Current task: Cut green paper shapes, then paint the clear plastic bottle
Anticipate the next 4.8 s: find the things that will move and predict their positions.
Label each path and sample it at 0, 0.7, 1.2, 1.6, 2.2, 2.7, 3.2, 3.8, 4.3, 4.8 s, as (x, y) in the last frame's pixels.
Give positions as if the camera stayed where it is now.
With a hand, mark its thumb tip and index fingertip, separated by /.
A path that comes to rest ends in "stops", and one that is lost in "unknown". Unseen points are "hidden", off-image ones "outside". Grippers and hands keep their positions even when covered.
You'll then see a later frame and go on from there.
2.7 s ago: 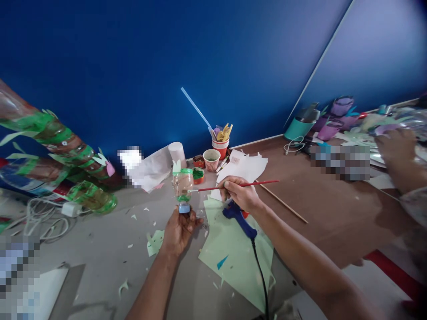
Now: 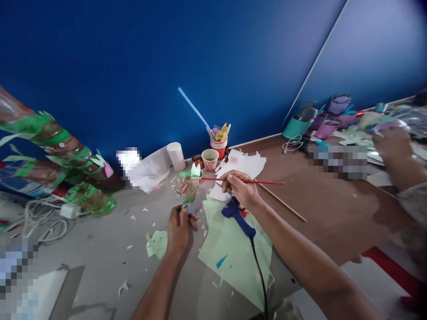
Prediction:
small painted plastic bottle top with blue cap: (189, 189) (188, 190) (186, 189) (180, 189) (169, 188) (166, 189) (166, 189) (167, 189) (168, 188) (170, 189)
red paintbrush: (241, 181) (237, 184) (240, 183) (237, 180) (232, 177) (234, 168) (232, 162) (239, 127) (214, 140) (214, 138)
left hand: (187, 205)/(189, 211) (187, 205)/(186, 211) (185, 205)/(183, 210) (181, 204)/(180, 211) (170, 203)/(174, 210) stops
right hand: (226, 177)/(220, 182) (224, 179)/(219, 183) (225, 178)/(219, 181) (229, 174)/(224, 178) (225, 174)/(222, 174) (226, 165)/(225, 167) (228, 154)/(224, 161) (218, 132)/(220, 140) (208, 145)/(214, 147) (208, 145)/(211, 149)

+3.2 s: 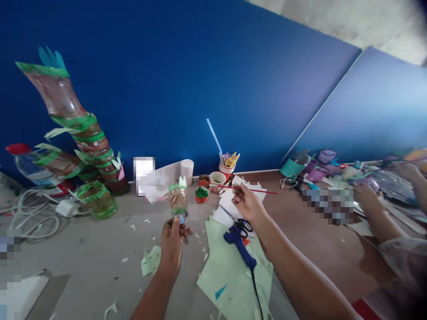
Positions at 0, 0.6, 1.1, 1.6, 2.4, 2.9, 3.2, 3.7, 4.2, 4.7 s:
red paintbrush: (243, 188) (254, 160) (227, 164) (227, 163) (227, 163) (236, 156) (242, 154) (227, 155) (208, 162) (208, 160)
right hand: (240, 180)/(235, 186) (236, 159)/(235, 166) (220, 168)/(226, 171) (220, 168)/(222, 171) (222, 168)/(223, 173) (230, 159)/(229, 165) (229, 161)/(229, 167) (218, 157)/(217, 164) (204, 164)/(206, 167) (204, 164)/(205, 168)

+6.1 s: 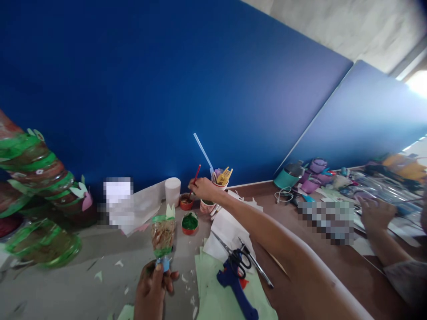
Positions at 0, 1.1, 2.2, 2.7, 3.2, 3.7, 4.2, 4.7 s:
small painted plastic bottle top with blue cap: (163, 238) (164, 239) (167, 241) (175, 245) (183, 246) stops
red paintbrush: (194, 182) hidden (233, 216) (247, 241) (248, 247) (252, 247) (249, 246) (248, 247)
left hand: (162, 262)/(166, 271) (162, 261)/(165, 270) (168, 268)/(171, 276) (178, 272)/(181, 279) (182, 277)/(185, 281) (180, 279)/(183, 281) (181, 279)/(182, 279) (182, 279)/(183, 277)

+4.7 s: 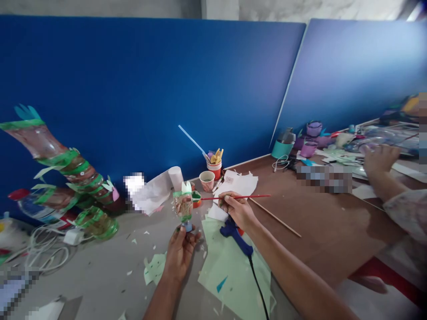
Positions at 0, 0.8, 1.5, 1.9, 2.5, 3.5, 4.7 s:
red paintbrush: (230, 197) (229, 199) (227, 201) (230, 200) (225, 206) (226, 205) (232, 198)
right hand: (224, 197)/(220, 197) (223, 199)/(219, 199) (222, 201)/(217, 201) (222, 201)/(217, 201) (216, 207)/(213, 209) (219, 205)/(215, 206) (224, 199)/(220, 198)

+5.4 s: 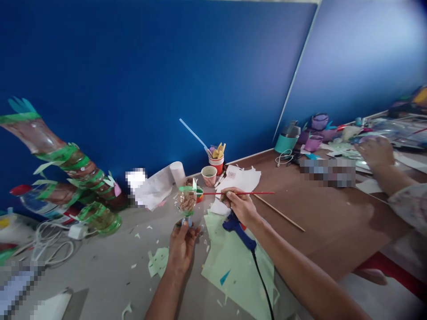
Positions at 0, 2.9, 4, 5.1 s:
red paintbrush: (235, 193) (230, 200) (237, 197) (234, 207)
left hand: (189, 221)/(187, 226) (185, 225)/(178, 224) (185, 230)/(185, 224) (182, 230)/(183, 224)
right hand: (225, 194)/(221, 194) (219, 201)/(216, 203) (224, 197)/(220, 195) (222, 209)/(215, 210)

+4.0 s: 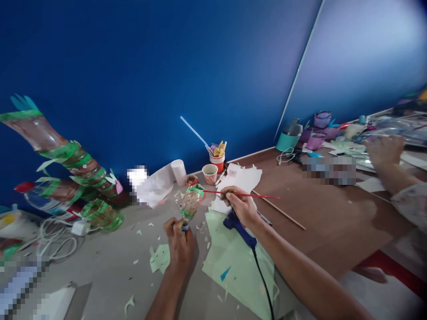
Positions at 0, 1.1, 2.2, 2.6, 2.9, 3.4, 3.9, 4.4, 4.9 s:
red paintbrush: (238, 195) (235, 205) (235, 194) (230, 198) (228, 198) (229, 195) (226, 201) stops
right hand: (226, 194)/(221, 193) (223, 207)/(217, 207) (226, 193)/(223, 194) (223, 199)/(221, 199) (223, 200)/(220, 199) (224, 196)/(222, 196) (220, 203)/(218, 202) stops

